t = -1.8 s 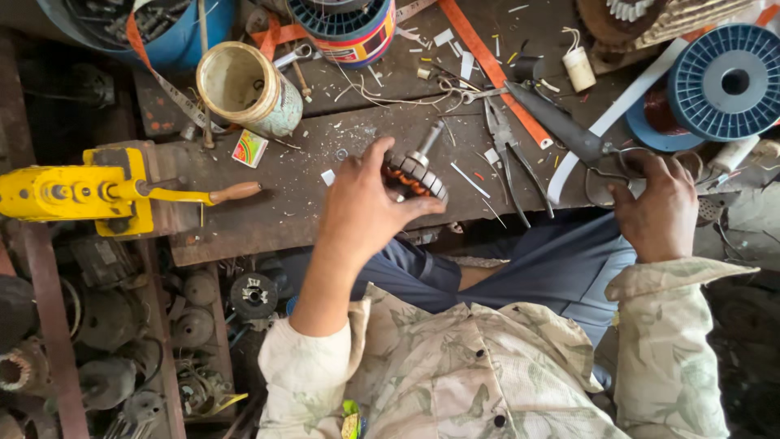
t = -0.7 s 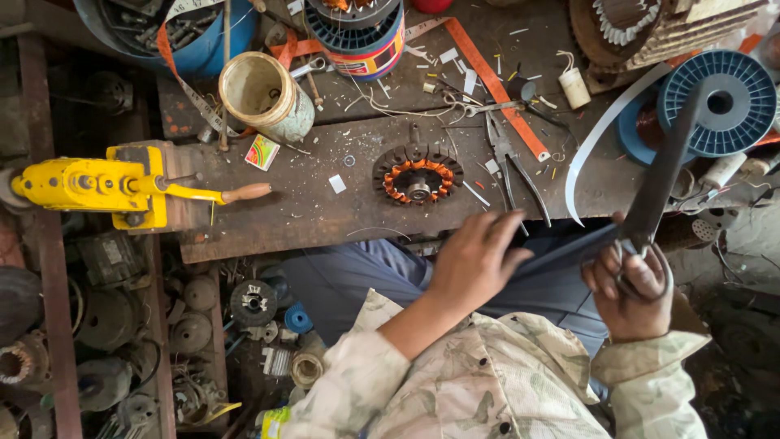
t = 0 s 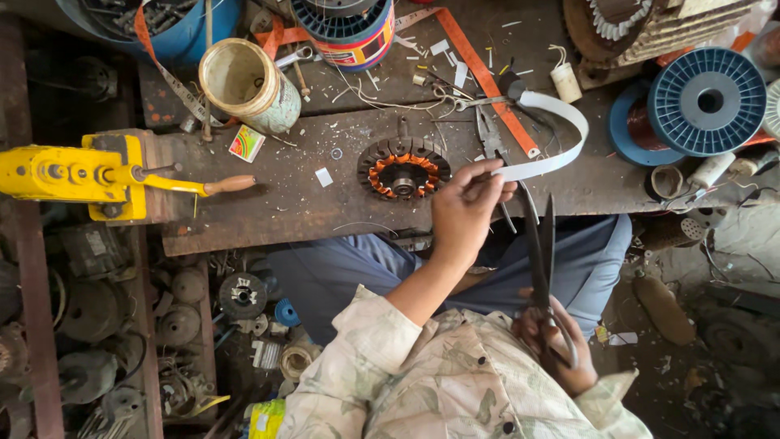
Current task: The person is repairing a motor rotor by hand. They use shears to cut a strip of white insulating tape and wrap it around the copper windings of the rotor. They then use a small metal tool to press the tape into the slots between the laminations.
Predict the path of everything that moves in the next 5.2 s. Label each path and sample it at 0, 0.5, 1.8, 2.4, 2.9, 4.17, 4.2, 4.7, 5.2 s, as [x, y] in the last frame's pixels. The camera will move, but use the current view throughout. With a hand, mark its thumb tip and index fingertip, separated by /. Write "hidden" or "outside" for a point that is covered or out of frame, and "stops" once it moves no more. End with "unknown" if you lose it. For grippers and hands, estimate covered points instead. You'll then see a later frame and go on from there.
large metal shears: [541, 283] [519, 248] [573, 221] [565, 160] [546, 160] stops
long white insulating strip: [580, 137] [583, 143] [555, 167] stops
small cut piece of white insulation: hidden hidden [500, 206] [486, 221] [463, 264] hidden hidden [439, 258] [426, 256]
left hand: [501, 177]/[502, 162] [498, 188]/[495, 178] [501, 207]/[506, 192] [480, 226]/[482, 212] [458, 258]/[461, 249] [447, 267]/[439, 245] [448, 266]/[441, 245] [437, 256]/[436, 252] [419, 254]/[419, 247]
right hand: [557, 328]/[523, 291] [502, 297]/[501, 249] [563, 257]/[597, 225] [587, 201]/[595, 159] [474, 258]/[475, 245] [458, 264]/[457, 253] [458, 264]/[457, 253] [450, 270]/[449, 257] [432, 263]/[435, 248]

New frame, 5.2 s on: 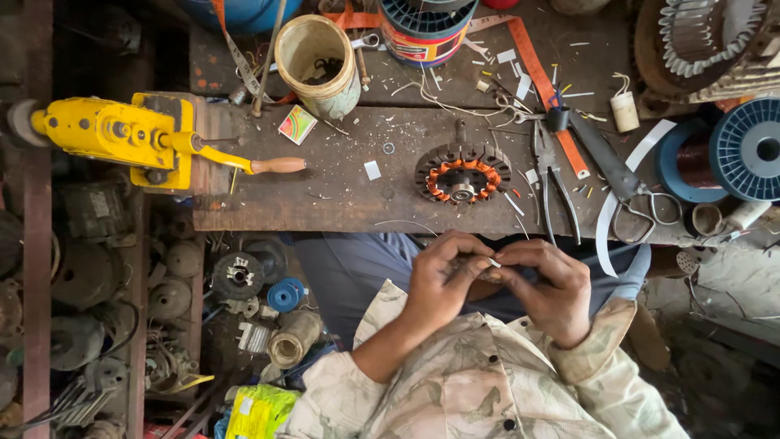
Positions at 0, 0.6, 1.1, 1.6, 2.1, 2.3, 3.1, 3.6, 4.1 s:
motor rotor with copper windings and shaft: [462, 176] [483, 193] [484, 203] [488, 200] [466, 188] [463, 185] [488, 189] [494, 194] [487, 195]
small cut piece of white insulation: [494, 262] [505, 137] [515, 145] [520, 141] [537, 184] [490, 208] [496, 199] [541, 179] [520, 147]
left hand: [487, 260]/[487, 252] [495, 207]/[474, 174] [497, 210]/[484, 188] [501, 209]/[488, 185] [465, 203]/[465, 171] [465, 192]/[458, 165] [483, 203]/[495, 172] [491, 210]/[504, 177] [502, 206]/[493, 173]
right hand: [498, 270]/[506, 256] [505, 139]/[512, 134] [515, 150]/[522, 143] [520, 144]/[527, 139] [531, 189]/[545, 182] [497, 214]/[503, 205] [507, 211]/[506, 202] [532, 178]/[543, 175] [521, 151]/[529, 148]

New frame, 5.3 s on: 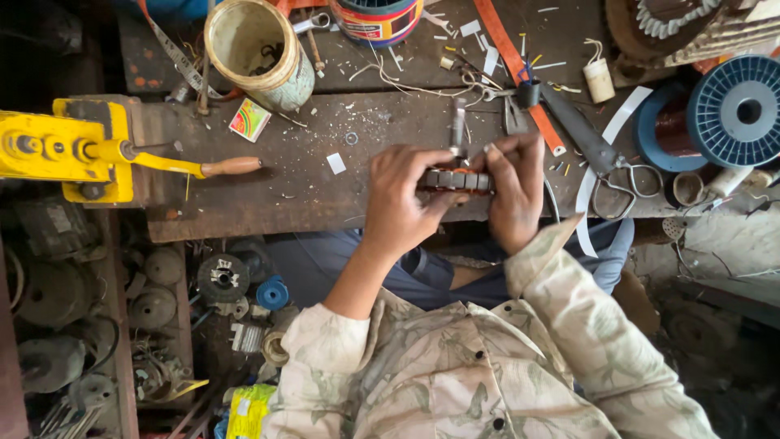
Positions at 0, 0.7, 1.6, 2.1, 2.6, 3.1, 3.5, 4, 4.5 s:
motor rotor with copper windings and shaft: [457, 182] [416, 159] [444, 257] [495, 363] [508, 383] [510, 389] [517, 392] [521, 385] [525, 417]
small cut piece of white insulation: [489, 148] [435, 217] [460, 157] stops
left hand: [464, 192]/[446, 154] [423, 183]/[392, 149] [439, 272]/[426, 225] [481, 369]/[479, 313] [498, 405]/[499, 353] [510, 418]/[515, 371] [519, 414]/[514, 366] [523, 403]/[516, 361] [528, 433]/[518, 395]
right hand: [497, 152]/[501, 149] [440, 220]/[450, 213] [471, 169]/[472, 150] [514, 405]/[520, 342] [526, 412]/[529, 369] [522, 422]/[537, 391] [522, 419]/[549, 400] [525, 406]/[542, 374] [528, 426]/[555, 393]

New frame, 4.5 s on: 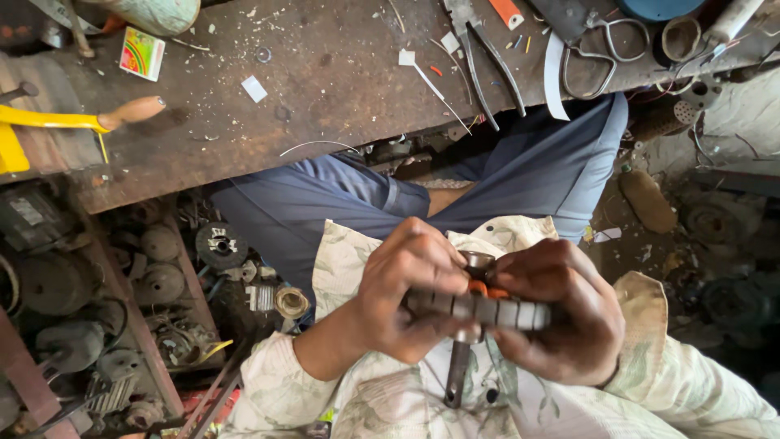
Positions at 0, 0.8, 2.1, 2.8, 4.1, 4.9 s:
motor rotor with copper windings and shaft: [475, 307] [474, 331] [444, 269] [450, 297] [466, 273] [505, 338]
left hand: [478, 322]/[459, 281] [450, 361]/[417, 341] [439, 291]/[463, 248] [441, 322]/[457, 271] [468, 299]/[477, 249] [495, 379]/[476, 358]
right hand: [487, 319]/[510, 276] [499, 369]/[521, 342] [450, 285]/[472, 276] [456, 326]/[474, 263] [471, 304]/[476, 232] [549, 348]/[554, 323]

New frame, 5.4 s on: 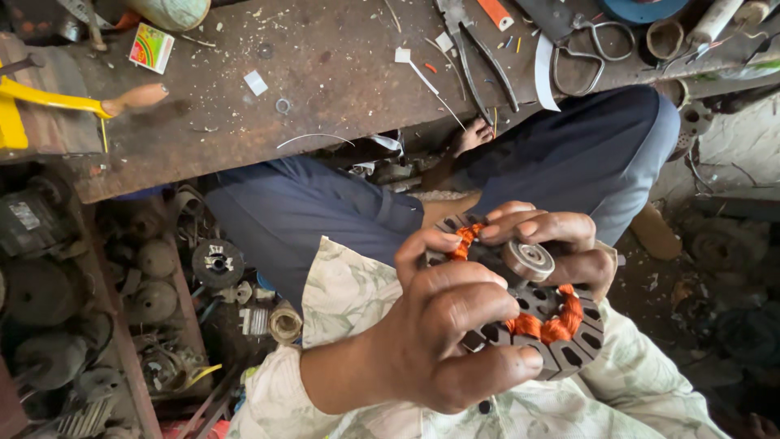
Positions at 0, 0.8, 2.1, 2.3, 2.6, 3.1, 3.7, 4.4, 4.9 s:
motor rotor with copper windings and shaft: [514, 298] [508, 251] [557, 249] [564, 243] [549, 231] [539, 231] [551, 236] [541, 230] [564, 215]
left hand: [530, 354]/[527, 363] [515, 289]/[524, 287] [565, 296]/[524, 234] [572, 295]/[533, 241] [551, 274]/[508, 225] [521, 254]/[487, 223] [546, 265]/[503, 231] [545, 272]/[501, 233] [565, 250]/[539, 196]
right hand: [527, 305]/[536, 276] [580, 234]/[568, 189] [550, 254]/[575, 218] [586, 247]/[574, 218] [534, 232]/[566, 204] [539, 232]/[554, 204] [536, 247]/[570, 210] [543, 237]/[565, 206] [577, 195]/[563, 189]

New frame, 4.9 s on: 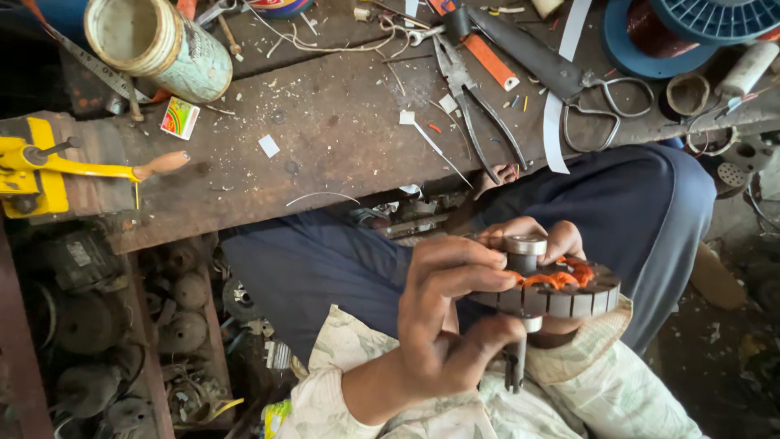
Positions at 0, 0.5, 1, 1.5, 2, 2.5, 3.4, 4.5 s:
motor rotor with copper windings and shaft: [536, 290] [522, 286] [469, 241] [411, 227] [388, 139] [408, 163] [387, 212] [398, 227]
left hand: [525, 334]/[499, 280] [491, 293]/[489, 277] [422, 236]/[429, 216] [325, 215]/[358, 185] [323, 160]/[337, 128] [359, 176]/[365, 149] [329, 197]/[357, 159] [349, 212]/[361, 178]
right hand: [558, 264]/[545, 256] [518, 297]/[533, 254] [492, 262]/[481, 218] [472, 279]/[434, 182] [448, 161]/[403, 89] [451, 175]/[432, 112] [443, 275]/[427, 182] [466, 272]/[440, 190]

